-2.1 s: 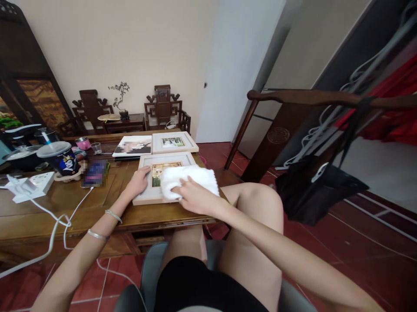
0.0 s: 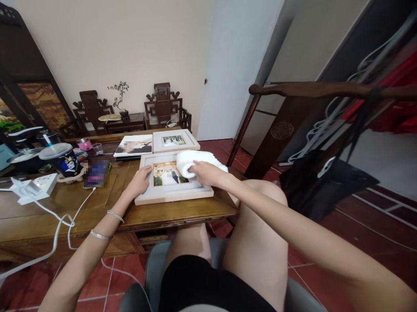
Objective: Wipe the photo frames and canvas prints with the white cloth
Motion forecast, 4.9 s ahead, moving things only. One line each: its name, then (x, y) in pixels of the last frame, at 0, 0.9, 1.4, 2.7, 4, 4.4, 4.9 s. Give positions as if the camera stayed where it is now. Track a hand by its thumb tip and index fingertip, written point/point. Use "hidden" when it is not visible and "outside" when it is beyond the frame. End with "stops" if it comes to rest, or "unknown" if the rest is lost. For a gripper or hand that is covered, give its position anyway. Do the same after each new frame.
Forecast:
white fluffy cloth: (199, 163) (198, 171) (191, 162) (176, 176) (167, 178) (191, 180) (207, 177)
left hand: (145, 178)/(155, 168) (146, 178)/(155, 168) (146, 177)/(155, 167) (146, 177)/(155, 168) (146, 162)/(153, 165) (149, 172)/(155, 165) (151, 173)/(158, 171)
right hand: (199, 174)/(190, 175) (195, 183)/(187, 186) (186, 174)/(179, 175) (179, 188)/(164, 191) (158, 196)/(150, 195) (181, 195)/(172, 198) (201, 192)/(194, 196)

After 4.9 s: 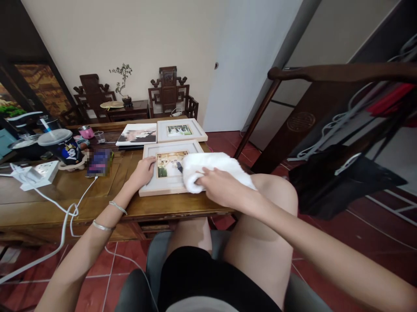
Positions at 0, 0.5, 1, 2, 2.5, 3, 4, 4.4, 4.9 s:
white fluffy cloth: (215, 170) (193, 142) (178, 141) (203, 140) (220, 167) (203, 139) (180, 172) (218, 166) (191, 141)
right hand: (208, 185)/(199, 189) (184, 154)/(178, 153) (174, 151)/(167, 150) (202, 151)/(194, 152) (223, 181)/(214, 187) (201, 149)/(195, 151) (174, 187)/(169, 190) (219, 180)/(209, 182) (185, 152)/(180, 151)

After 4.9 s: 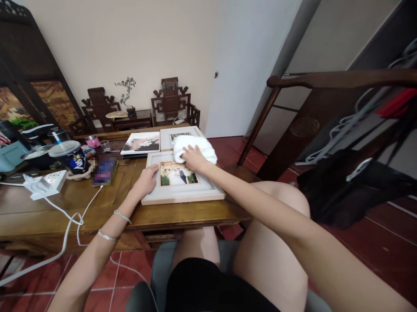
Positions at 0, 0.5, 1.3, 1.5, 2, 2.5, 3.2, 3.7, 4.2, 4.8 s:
white fluffy cloth: (194, 149) (207, 180) (201, 169) (203, 180) (190, 148) (190, 184) (187, 166) (188, 166) (177, 173) (195, 178)
left hand: (151, 175)/(162, 167) (152, 176)/(162, 167) (151, 175)/(162, 167) (151, 175)/(162, 167) (152, 174)/(161, 167) (157, 172)/(161, 166) (156, 173)/(162, 166) (157, 172)/(162, 167) (157, 164)/(158, 158) (159, 168)/(162, 169)
right hand: (189, 160)/(184, 159) (207, 196)/(199, 202) (200, 183)/(193, 188) (202, 196)/(193, 200) (184, 161)/(176, 157) (195, 197)/(179, 201) (180, 177)/(171, 178) (187, 180)/(173, 177) (171, 186)/(161, 188) (189, 193)/(181, 194)

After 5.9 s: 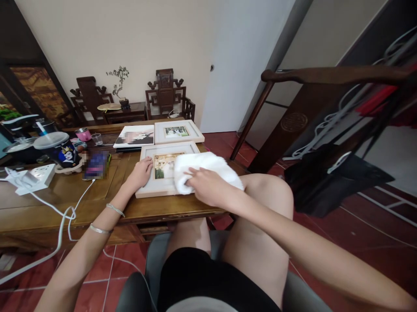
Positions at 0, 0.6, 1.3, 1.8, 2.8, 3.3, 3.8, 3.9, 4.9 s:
white fluffy cloth: (205, 171) (203, 143) (190, 141) (218, 164) (216, 167) (194, 143) (207, 173) (206, 176) (195, 175)
right hand: (196, 186)/(189, 188) (198, 154)/(191, 155) (184, 149)/(179, 148) (213, 176)/(207, 180) (213, 181)/(206, 186) (187, 156)/(184, 154) (201, 185)/(196, 189) (202, 188)/(196, 193) (191, 187)/(179, 190)

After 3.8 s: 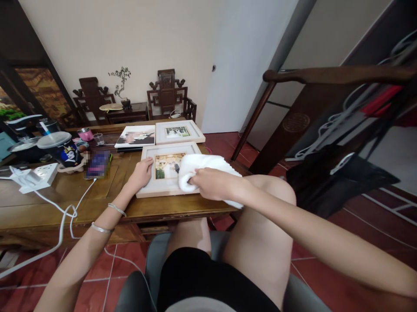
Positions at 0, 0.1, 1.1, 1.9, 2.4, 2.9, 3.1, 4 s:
white fluffy cloth: (207, 173) (206, 176) (196, 175) (191, 172) (167, 150) (206, 171) (214, 162) (200, 141)
left hand: (151, 165)/(157, 163) (151, 165)/(157, 164) (151, 165)/(157, 164) (150, 166)/(158, 164) (151, 157)/(150, 149) (155, 164)/(157, 163) stops
right hand: (201, 185)/(196, 189) (202, 188)/(196, 193) (191, 187)/(179, 190) (186, 182)/(173, 188) (158, 164)/(150, 159) (203, 186)/(196, 191) (214, 176)/(205, 178) (197, 152)/(191, 154)

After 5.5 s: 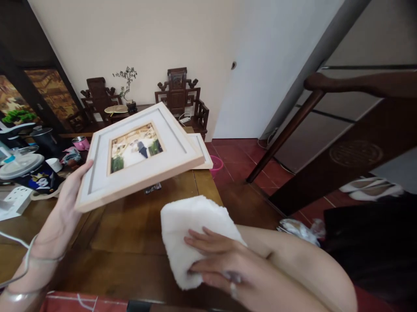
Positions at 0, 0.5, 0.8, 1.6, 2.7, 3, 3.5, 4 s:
white fluffy cloth: (199, 237) (196, 250) (196, 250) (196, 250) (197, 254) (195, 254) (200, 254) (199, 251)
light wooden photo frame: hidden (180, 137) (183, 141) (182, 146) stops
wedding couple canvas print: (129, 153) (129, 153) (129, 153) (129, 153) (132, 152) (128, 152) (97, 139) (105, 192)
right hand: (211, 273)/(197, 277) (206, 136)/(202, 140) (208, 145)/(208, 149) (206, 150)/(207, 154) (190, 261)/(180, 261) (215, 233)/(213, 218) (219, 235)/(214, 209) (225, 242)/(239, 205)

